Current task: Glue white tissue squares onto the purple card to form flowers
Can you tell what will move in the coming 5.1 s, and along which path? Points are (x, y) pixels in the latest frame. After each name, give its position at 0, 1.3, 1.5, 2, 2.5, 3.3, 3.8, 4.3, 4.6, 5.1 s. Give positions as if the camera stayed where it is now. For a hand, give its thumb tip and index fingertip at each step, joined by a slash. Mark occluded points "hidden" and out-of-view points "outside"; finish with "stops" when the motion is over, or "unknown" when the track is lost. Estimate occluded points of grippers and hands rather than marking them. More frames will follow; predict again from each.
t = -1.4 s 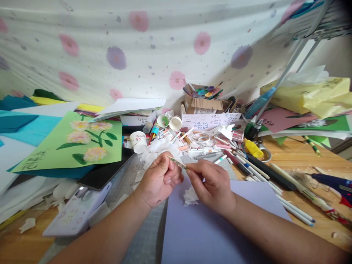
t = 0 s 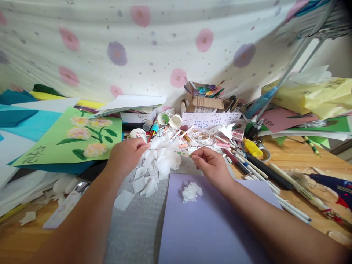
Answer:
thin wooden stick: (187, 155) (182, 162) (182, 162) (182, 159) (188, 152) (225, 198) (221, 224) (224, 220) (215, 224) (215, 225)
white tissue square: hidden (164, 156) (165, 156) (171, 159) (173, 158) (191, 220) (190, 218) (201, 205) stops
left hand: (151, 147)/(147, 154) (161, 153)/(162, 151) (162, 154)/(162, 153) (169, 162)/(168, 161) (169, 157)/(167, 160) (186, 212)/(190, 211) (181, 205)/(182, 213) (189, 198)/(192, 203) stops
right hand: (192, 157)/(193, 160) (188, 162)/(187, 164) (188, 162)/(188, 164) (189, 160)/(189, 162) (193, 154)/(193, 155) (228, 199)/(237, 209) (224, 223)/(225, 232) (229, 222)/(230, 231) (222, 230)/(214, 234) (221, 230)/(214, 235)

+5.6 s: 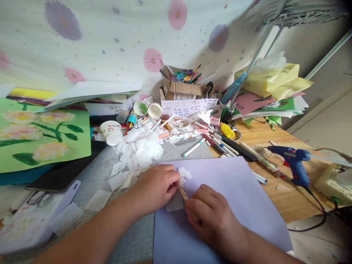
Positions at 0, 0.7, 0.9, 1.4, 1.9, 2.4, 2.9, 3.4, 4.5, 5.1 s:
thin wooden stick: (188, 203) (198, 202) (196, 202) (189, 201) (197, 195) (192, 193) (193, 192) (193, 192) (200, 207) (195, 208)
left hand: (171, 186)/(173, 190) (172, 184)/(175, 189) (172, 183)/(174, 186) (173, 186)/(175, 189) (171, 187)/(172, 192) (173, 179)/(178, 181) (175, 182)/(177, 184) (174, 181)/(174, 185) (169, 194)/(170, 194) (167, 200)/(171, 192)
right hand: (189, 204)/(187, 214) (200, 203)/(197, 209) (198, 203)/(195, 209) (191, 202)/(189, 214) (200, 197)/(196, 202) (194, 194)/(190, 199) (196, 193)/(193, 200) (196, 192)/(192, 197) (201, 206)/(204, 215) (199, 209)/(200, 218)

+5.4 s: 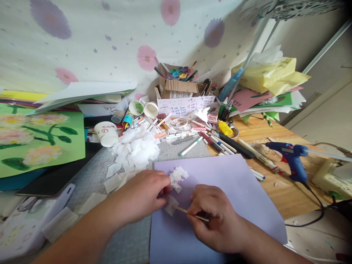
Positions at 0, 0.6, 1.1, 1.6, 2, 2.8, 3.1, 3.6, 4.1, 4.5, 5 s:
thin wooden stick: (190, 213) (202, 200) (194, 193) (192, 195) (195, 195) (193, 197) (193, 197) (194, 196) (194, 195) (198, 193) (188, 194)
white tissue square: (171, 205) (187, 192) (179, 185) (177, 183) (177, 188) (177, 188) (177, 188) (177, 188) hidden hidden hidden
white tissue square: hidden hidden hidden hidden hidden hidden (142, 155) (155, 156) (176, 182) (178, 183) (178, 184)
left hand: (162, 199)/(166, 198) (176, 187)/(176, 193) (171, 179)/(170, 184) (173, 184)/(178, 183) (168, 182)/(172, 188) (141, 163)/(144, 154) (137, 161)/(138, 160) (152, 158)/(151, 160) (170, 184)/(172, 183) (171, 180)/(176, 184) (173, 181)/(180, 182)
right hand: (195, 214)/(196, 225) (205, 199)/(203, 208) (199, 194)/(196, 203) (196, 196)/(195, 205) (200, 194)/(198, 202) (197, 194)/(196, 204) (196, 195)/(196, 204) (197, 195)/(196, 204) (199, 195)/(197, 204) (202, 193)/(200, 200) (192, 195)/(189, 205)

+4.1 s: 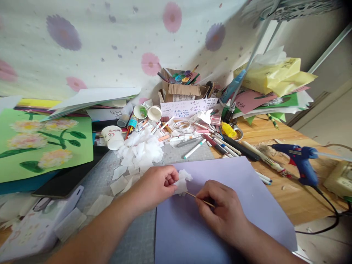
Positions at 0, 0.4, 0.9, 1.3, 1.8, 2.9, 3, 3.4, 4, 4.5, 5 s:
thin wooden stick: (199, 199) (203, 197) (192, 198) (201, 200) (198, 200) (200, 188) (198, 189) (200, 187) (204, 185) (207, 182) (213, 183)
white tissue square: hidden hidden hidden hidden hidden hidden hidden hidden hidden (150, 160) (187, 191)
left hand: (175, 187)/(177, 185) (175, 183)/(180, 187) (177, 184)/(184, 185) (174, 184)/(181, 189) (170, 183)/(177, 187) (176, 178)/(174, 185) (175, 179)/(174, 186) (151, 159)/(153, 161) (148, 169)/(148, 166) (149, 158)/(148, 158) (185, 182)/(183, 185)
right hand: (203, 199)/(202, 208) (206, 196)/(204, 203) (196, 198)/(193, 208) (202, 199)/(199, 206) (201, 201)/(198, 208) (202, 189)/(200, 196) (198, 190)/(197, 195) (202, 188)/(199, 192) (205, 186)/(204, 189) (207, 183)/(206, 186) (215, 182)/(214, 187)

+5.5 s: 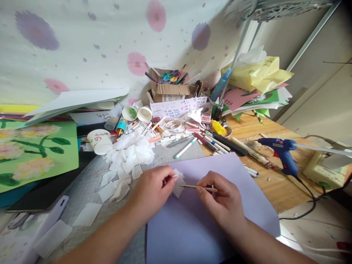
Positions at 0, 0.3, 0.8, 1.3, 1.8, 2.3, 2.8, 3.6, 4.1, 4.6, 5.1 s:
thin wooden stick: (199, 188) (202, 184) (204, 184) (197, 188) (194, 186) (189, 191) (192, 192) (191, 191) (195, 189) (195, 184) (187, 186)
white tissue square: (178, 187) (173, 210) (180, 186) (179, 185) (178, 186) (176, 186) (174, 188) hidden hidden hidden hidden
white tissue square: hidden (176, 220) (166, 247) (166, 247) (166, 247) (166, 247) (166, 247) (175, 206) (180, 179) (180, 178) (173, 179)
left hand: (175, 178)/(172, 185) (172, 200)/(176, 208) (175, 181)/(176, 186) (173, 180)/(177, 186) (173, 181)/(176, 188) (171, 186)/(178, 187) (163, 191)/(165, 196) (166, 201)/(164, 207) (175, 180)/(174, 185) (172, 180)/(174, 184) (162, 171)/(163, 176)
right hand: (201, 185)/(200, 193) (205, 182)/(205, 189) (206, 181)/(206, 188) (199, 186)/(199, 193) (195, 185)/(194, 192) (194, 190)/(191, 197) (197, 189)/(196, 197) (196, 190)/(193, 197) (198, 188)/(196, 195) (197, 184)/(196, 190) (192, 187)/(188, 191)

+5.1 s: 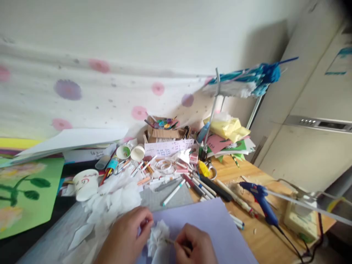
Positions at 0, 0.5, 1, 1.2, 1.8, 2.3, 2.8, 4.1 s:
thin wooden stick: (175, 243) (174, 240) (174, 236) (183, 231) (180, 235) (180, 239) (191, 232) (181, 238)
white tissue square: (161, 254) (161, 254) (161, 254) (161, 254) (161, 254) (161, 244) (167, 230) (161, 242)

